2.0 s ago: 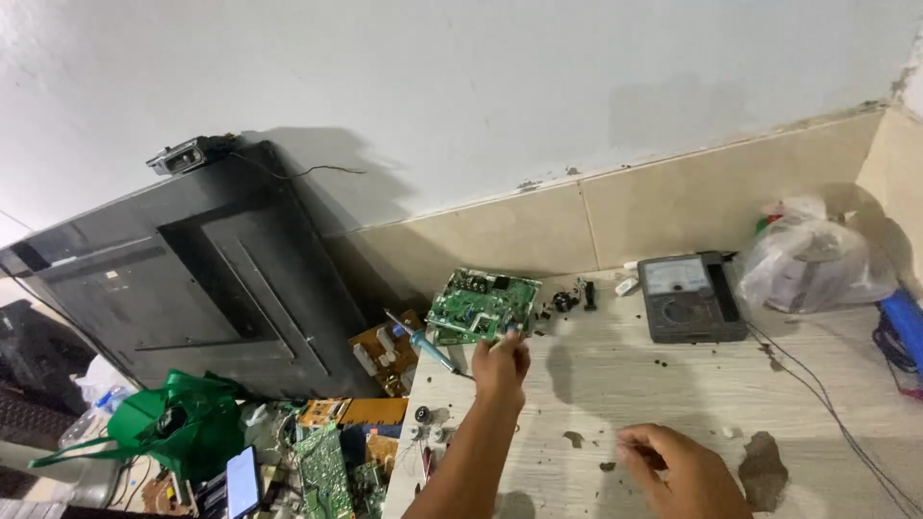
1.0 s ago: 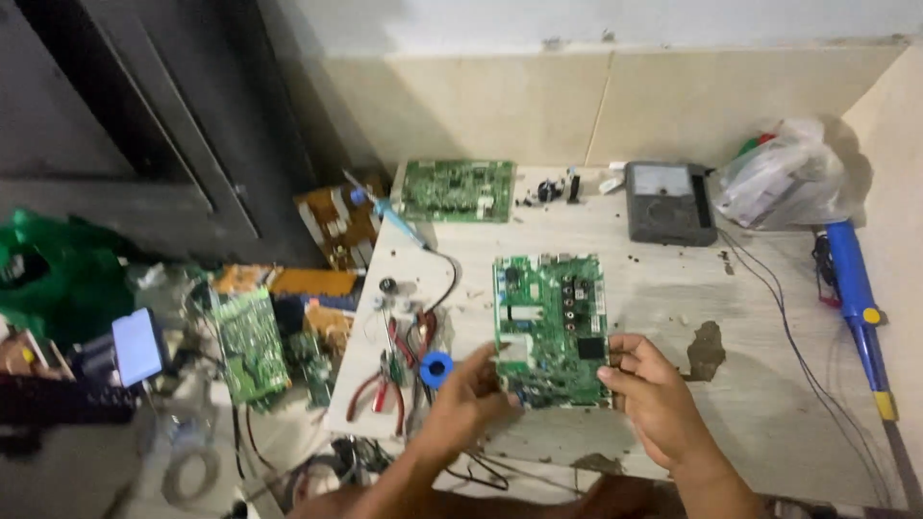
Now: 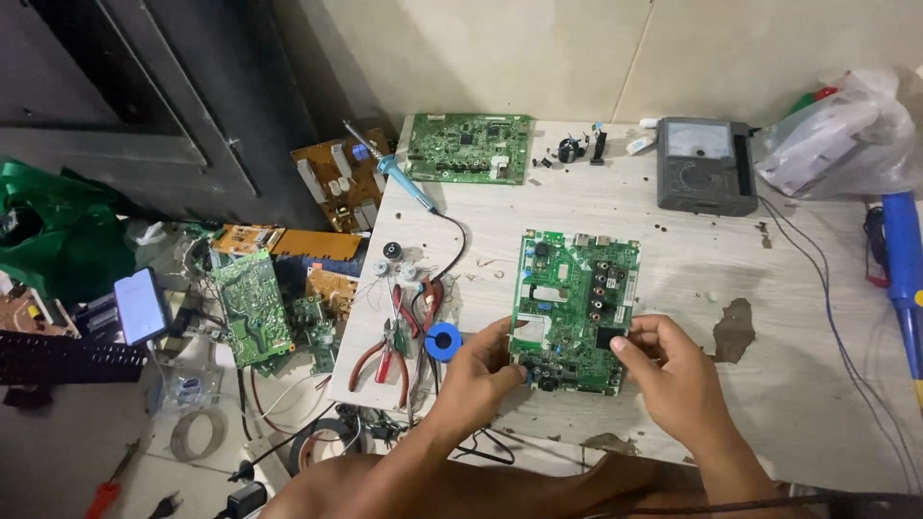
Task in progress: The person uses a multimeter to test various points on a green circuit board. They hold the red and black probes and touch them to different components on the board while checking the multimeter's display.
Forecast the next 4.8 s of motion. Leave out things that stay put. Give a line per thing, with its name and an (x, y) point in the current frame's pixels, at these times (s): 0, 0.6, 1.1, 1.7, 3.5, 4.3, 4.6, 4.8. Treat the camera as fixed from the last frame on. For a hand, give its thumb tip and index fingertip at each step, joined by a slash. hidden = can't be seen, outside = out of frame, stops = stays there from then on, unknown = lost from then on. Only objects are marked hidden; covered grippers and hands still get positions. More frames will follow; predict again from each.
left hand: (523, 369)/(515, 313) (523, 365)/(508, 316) (519, 362)/(517, 330) (513, 356)/(517, 334) (537, 346)/(529, 332) (531, 348)/(536, 348) stops
right hand: (620, 343)/(626, 332) (611, 353)/(622, 337) (610, 356)/(625, 336) (608, 354)/(622, 331) (582, 197)/(582, 195) (757, 351)/(821, 312) (803, 398)/(808, 408) (796, 430)/(795, 448)

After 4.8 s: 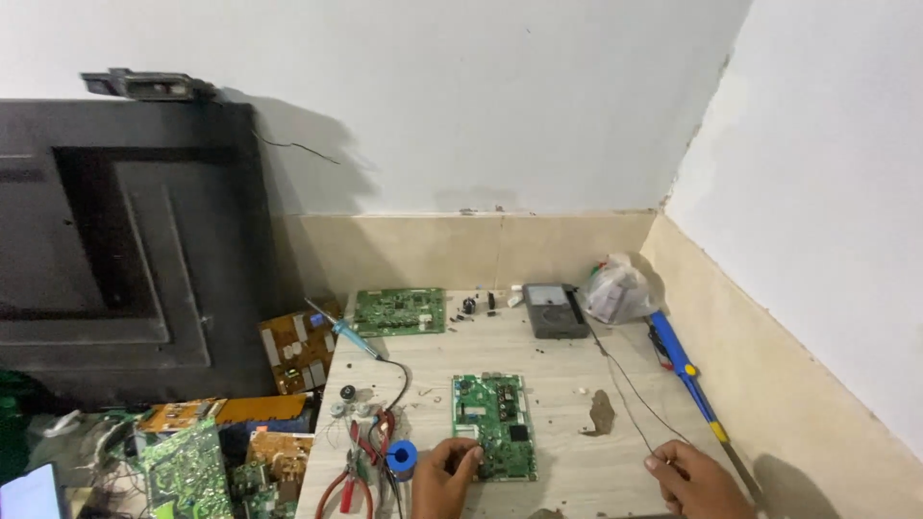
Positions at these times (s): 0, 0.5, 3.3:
grey analog multimeter: (554, 311) (554, 311) (573, 374)
left hand: (476, 448)/(478, 451) (477, 453)/(480, 458) outside
right hand: (650, 459)/(656, 475) (664, 437)/(670, 435) (635, 504)/(596, 497)

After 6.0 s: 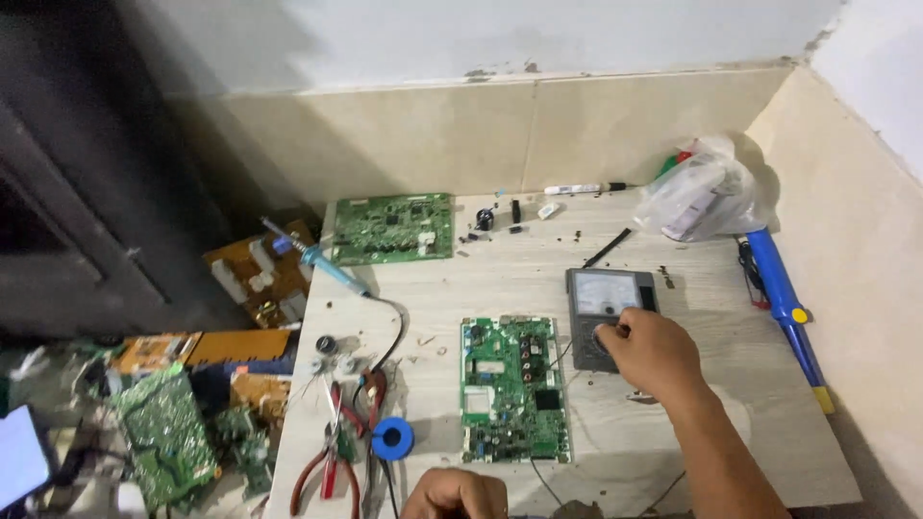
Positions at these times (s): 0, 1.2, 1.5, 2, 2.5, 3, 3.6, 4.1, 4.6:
red test probe: hidden outside outside outside (595, 408) (597, 435) (556, 447) (545, 452) (505, 424)
small round black component with leads: hidden (457, 506) (471, 491) (467, 492) (454, 435) (485, 427) (493, 444) (491, 447) hidden
left hand: (441, 502)/outside (449, 496)/(445, 498) (463, 481)/(463, 481) (457, 488)/(462, 474) (445, 433)/(436, 438) (481, 432)/(483, 411) (489, 442)/(491, 437) (487, 444)/(487, 446) (456, 419)/(459, 425)
right hand: (602, 328)/(629, 352) (620, 409)/(594, 407) (583, 396)/(565, 394) outside (570, 399)/(568, 397) (572, 437)/(567, 424) (548, 456)/(539, 441) (538, 460)/(526, 446) (628, 388)/(626, 369)

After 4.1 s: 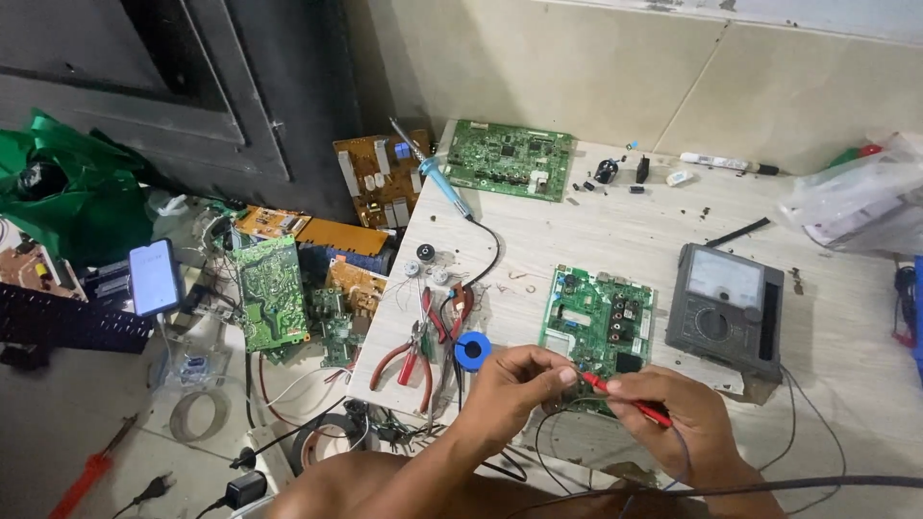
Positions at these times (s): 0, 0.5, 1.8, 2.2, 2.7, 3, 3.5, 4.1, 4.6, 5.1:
red test probe: (626, 399) (593, 362) (584, 364) (588, 364) (586, 362) (585, 363) (577, 362) (583, 362) (578, 362) (586, 368)
black test probe: hidden hidden (630, 418) (633, 417) (630, 414) (626, 415) (638, 413) (599, 396) (591, 393) (586, 393)
left hand: (571, 374)/(570, 376) (546, 344)/(546, 351) (550, 347)/(550, 353) (550, 348)/(553, 353) (549, 346)/(554, 351) (550, 351)/(547, 354) (547, 347)/(545, 350) (554, 348)/(553, 354) (559, 356)/(561, 357) (562, 359)/(565, 364)
right hand: (616, 404)/(608, 388) (736, 365)/(740, 346) (597, 398)/(586, 387) (599, 398)/(587, 386) (601, 400)/(586, 384) (596, 404)/(588, 391) (605, 399)/(596, 383) (602, 402)/(589, 379) (592, 398)/(578, 374) (591, 399)/(577, 388)

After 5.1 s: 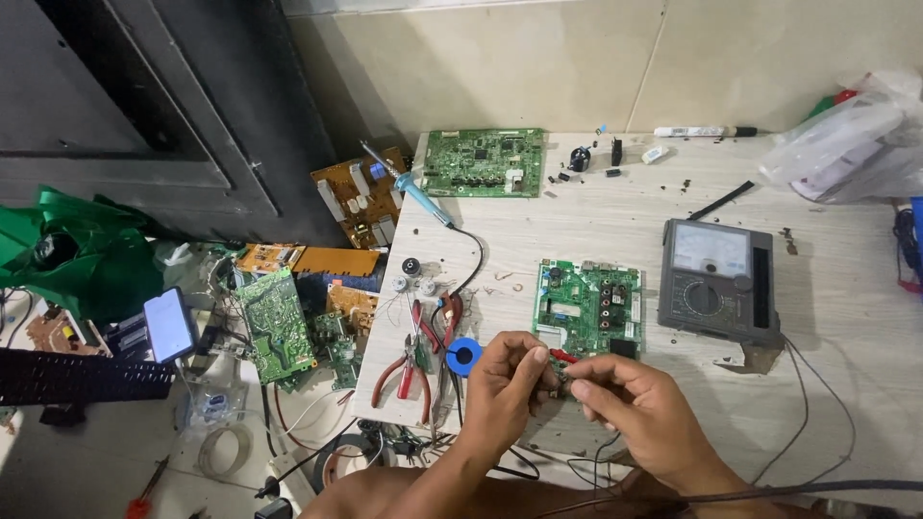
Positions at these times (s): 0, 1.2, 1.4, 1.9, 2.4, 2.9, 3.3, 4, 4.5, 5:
red test probe: (565, 358) (572, 367) (575, 373) (582, 370) (580, 375) (564, 355) (581, 378) (595, 438) (583, 439) (572, 439)
black test probe: (573, 382) (612, 404) (605, 403) (613, 400) (606, 406) (617, 389) (628, 385) (616, 376) (641, 359) (651, 370)
left hand: (541, 352)/(546, 356) (546, 356)/(546, 362) (558, 363)/(560, 366) (558, 364)/(556, 354) (568, 368)/(570, 372) (532, 340)/(533, 346) (556, 358)/(559, 364) (585, 384)/(578, 394) (577, 388)/(569, 389) (569, 383)/(559, 383)
right hand: (577, 387)/(564, 378) (586, 399)/(573, 402) (589, 409)/(573, 399) (593, 399)/(578, 400) (590, 406)/(579, 403) (594, 395)/(585, 389) (609, 364)/(599, 362) (597, 370)/(586, 366) (622, 349)/(623, 337) (668, 368)/(630, 334)

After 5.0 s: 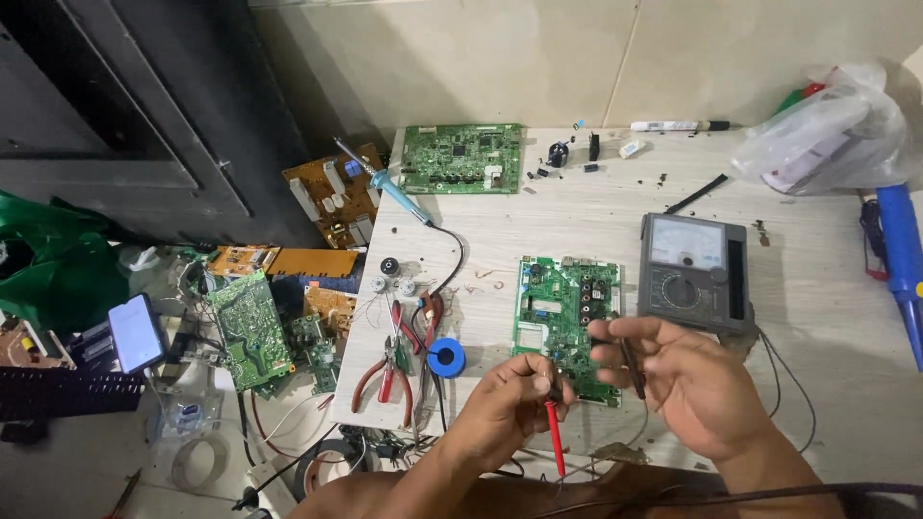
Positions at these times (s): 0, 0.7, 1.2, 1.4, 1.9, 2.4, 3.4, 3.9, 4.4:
black test probe: (632, 366) (625, 346) (615, 347) (613, 350) (613, 352) (619, 348) (617, 353) (612, 357) (620, 357)
left hand: (551, 381)/(541, 382) (565, 394)/(563, 397) stops
right hand: (648, 363)/(610, 330) (601, 357)/(584, 341) (593, 356)/(575, 354) (588, 362)/(575, 355) (584, 362)/(573, 357) (588, 358)/(580, 352) (583, 361)/(574, 354) (578, 366)/(568, 360) (585, 364)/(577, 350)

